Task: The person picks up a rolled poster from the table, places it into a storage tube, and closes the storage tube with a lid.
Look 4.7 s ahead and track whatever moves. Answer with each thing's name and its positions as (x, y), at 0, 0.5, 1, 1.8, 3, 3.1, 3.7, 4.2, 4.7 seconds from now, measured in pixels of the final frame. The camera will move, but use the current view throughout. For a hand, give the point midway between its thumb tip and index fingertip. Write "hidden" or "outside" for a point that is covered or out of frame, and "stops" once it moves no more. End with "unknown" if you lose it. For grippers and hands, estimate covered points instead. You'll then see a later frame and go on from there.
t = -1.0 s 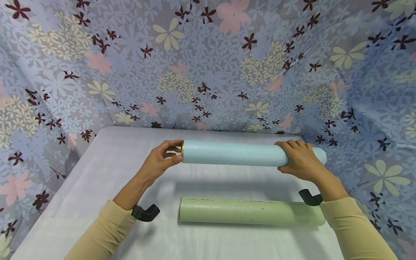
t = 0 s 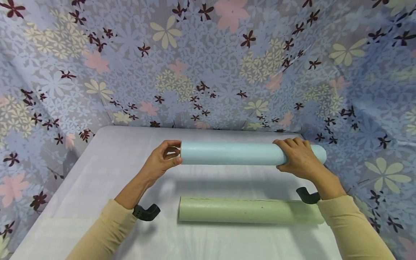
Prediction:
light blue storage tube: (253, 153) (253, 154) (252, 154) (253, 155) (250, 170) (250, 172) (247, 178) stops
left hand: (188, 151) (187, 150) (185, 146) (201, 152) (206, 168) (206, 169) (206, 176) stops
right hand: (280, 155) (280, 155) (279, 156) (280, 156) (274, 169) (273, 172) (270, 179) (268, 181) (268, 182)

